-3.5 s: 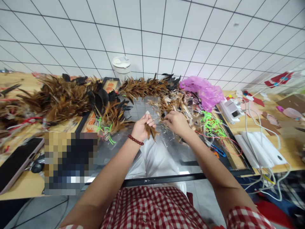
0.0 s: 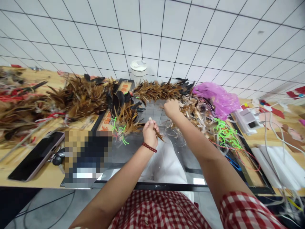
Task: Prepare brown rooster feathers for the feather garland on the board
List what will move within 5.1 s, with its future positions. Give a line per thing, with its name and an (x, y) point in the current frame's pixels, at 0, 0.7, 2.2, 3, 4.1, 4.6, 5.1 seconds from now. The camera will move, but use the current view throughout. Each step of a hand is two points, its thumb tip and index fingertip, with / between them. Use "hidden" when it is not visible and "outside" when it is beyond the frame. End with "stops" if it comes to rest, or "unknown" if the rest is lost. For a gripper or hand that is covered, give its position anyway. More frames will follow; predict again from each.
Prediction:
small bunch of brown feathers: (156, 132) (158, 134) (173, 138) (177, 143) (165, 133) (166, 135) (168, 134)
left hand: (152, 117)/(154, 123) (155, 117)/(157, 123) (177, 129)/(177, 130) (183, 133)/(184, 139) (164, 120)/(165, 126) (170, 124)/(169, 125) (171, 125)/(171, 129)
right hand: (166, 107)/(167, 106) (175, 129)/(178, 130) (175, 132)/(178, 139) (181, 130)/(180, 134) (173, 127)/(173, 129) (168, 132)/(168, 133) (171, 128)/(171, 127)

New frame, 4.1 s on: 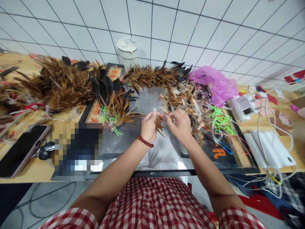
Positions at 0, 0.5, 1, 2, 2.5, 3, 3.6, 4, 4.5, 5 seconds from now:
small bunch of brown feathers: (159, 123) (160, 125) (163, 124) (166, 124) (166, 132) (165, 134) (166, 136) (167, 132) (166, 134) (171, 130)
left hand: (157, 109)/(159, 115) (164, 113)/(163, 114) (165, 114)/(165, 119) (169, 117)/(170, 120) (173, 120)/(172, 126) (172, 118)/(170, 124) (171, 116)/(169, 124) (173, 121)/(172, 127) (173, 120)/(173, 126) (181, 117)/(178, 124)
right hand: (168, 117)/(167, 118) (162, 122)/(163, 122) (165, 118)/(165, 116) (170, 115)/(168, 116) (172, 118)/(167, 117) (173, 117)/(167, 111) (174, 120)/(166, 113) (173, 118)/(168, 117) (174, 118)/(173, 120) (180, 113)/(176, 114)

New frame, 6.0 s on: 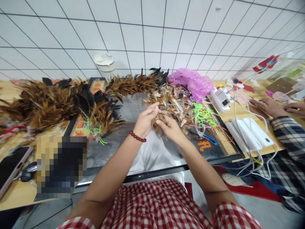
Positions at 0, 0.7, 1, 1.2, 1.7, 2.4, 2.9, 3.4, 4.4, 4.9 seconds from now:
small bunch of brown feathers: (159, 120) (150, 127) (151, 129) (152, 124) (151, 109) (152, 130) (148, 128) (147, 128) (150, 131) (145, 133)
short neon green string: hidden hidden hidden hidden hidden hidden (204, 110) (202, 108) (191, 102) (154, 123)
left hand: (159, 109)/(160, 112) (156, 116)/(155, 123) (158, 117)/(159, 122) (158, 119)/(157, 126) (156, 106)/(158, 105) (161, 118)/(159, 123) (150, 115)/(150, 120) (149, 115)/(150, 120) (156, 117)/(154, 123) (147, 117)/(146, 123)
right hand: (156, 121)/(157, 125) (151, 114)/(151, 113) (153, 116)/(154, 118) (167, 104)/(167, 108) (171, 106)/(171, 109) (191, 107)/(190, 104) (204, 111)/(202, 110) (216, 96)/(216, 95) (197, 94)/(200, 94) (154, 125)/(151, 121)

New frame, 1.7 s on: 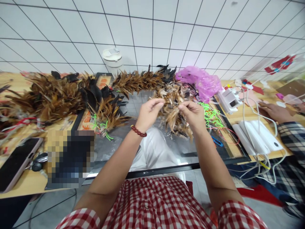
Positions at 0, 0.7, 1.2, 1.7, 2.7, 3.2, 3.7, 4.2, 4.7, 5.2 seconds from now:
small bunch of brown feathers: (159, 107) (159, 128) (154, 126) (154, 126) (157, 129) (152, 131) (153, 130) (160, 126) (159, 133) (149, 135)
short neon green string: hidden hidden (211, 111) (209, 109) (201, 101) (161, 122) (205, 109) (214, 105) (167, 116) (157, 121)
left hand: (164, 105)/(165, 104) (168, 116)/(166, 121) (157, 113)/(157, 118) (157, 113)/(156, 118) (164, 115)/(162, 122) (155, 115)/(154, 121) (157, 114)/(155, 121) (166, 111)/(163, 118) (169, 118)/(166, 124) (158, 119)/(155, 126)
right hand: (179, 105)/(179, 108) (198, 107)/(197, 104) (210, 111)/(208, 111) (226, 96)/(225, 96) (209, 93)/(211, 94) (162, 124)/(158, 119) (213, 104)/(215, 106) (216, 101)/(215, 100) (163, 116)/(164, 118) (158, 115)/(157, 119)

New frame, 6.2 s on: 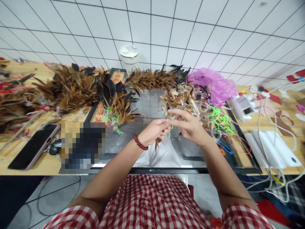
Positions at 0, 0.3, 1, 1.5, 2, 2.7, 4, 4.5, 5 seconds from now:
small bunch of brown feathers: (159, 138) (157, 138) (160, 136) (166, 132) (163, 128) (160, 124) (157, 128) (159, 121) (154, 126)
short neon green string: (171, 129) (169, 124) (174, 121) (172, 128) (168, 123) (161, 115) (161, 112) (161, 117) (158, 122)
left hand: (174, 122)/(168, 129) (170, 121)/(165, 127) (172, 119)/(168, 128) (173, 128)/(171, 136) (165, 124)/(166, 129) (164, 116)/(163, 125) (166, 113)/(164, 120) (165, 116)/(166, 117) (160, 117)/(159, 119)
right hand: (177, 124)/(166, 122) (176, 127)/(171, 126) (171, 123)/(170, 122) (176, 123)/(171, 126) (172, 130)/(169, 132) (161, 126)/(160, 117) (164, 120)/(164, 114) (165, 124)/(163, 123) (165, 129)/(161, 127)

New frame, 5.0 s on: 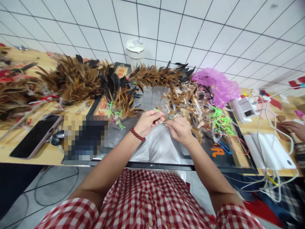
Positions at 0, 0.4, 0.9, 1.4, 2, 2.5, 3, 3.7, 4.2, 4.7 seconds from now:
small bunch of brown feathers: (158, 122) (157, 125) (156, 124) (156, 124) (158, 121) (160, 116) (158, 113) (159, 114) (157, 112) (156, 111)
short neon green string: (162, 118) (163, 121) (162, 119) (159, 119) (159, 121) (159, 122) (160, 121) (162, 125) (161, 123) (158, 120)
left hand: (165, 113)/(163, 116) (166, 121)/(163, 124) (165, 120)/(162, 123) (163, 120)/(162, 119) (161, 120)/(159, 118) (161, 120)/(164, 120) (159, 119)/(161, 119) (160, 124)/(162, 124) (157, 125)/(157, 125) (154, 120)/(150, 122)
right hand: (169, 125)/(164, 124) (169, 121)/(166, 120) (168, 115)/(166, 110) (163, 126)/(164, 125) (164, 125)/(162, 123) (164, 126)/(163, 125) (163, 126)/(161, 124) (166, 124)/(164, 125) (168, 124)/(168, 125) (166, 120)/(165, 121)

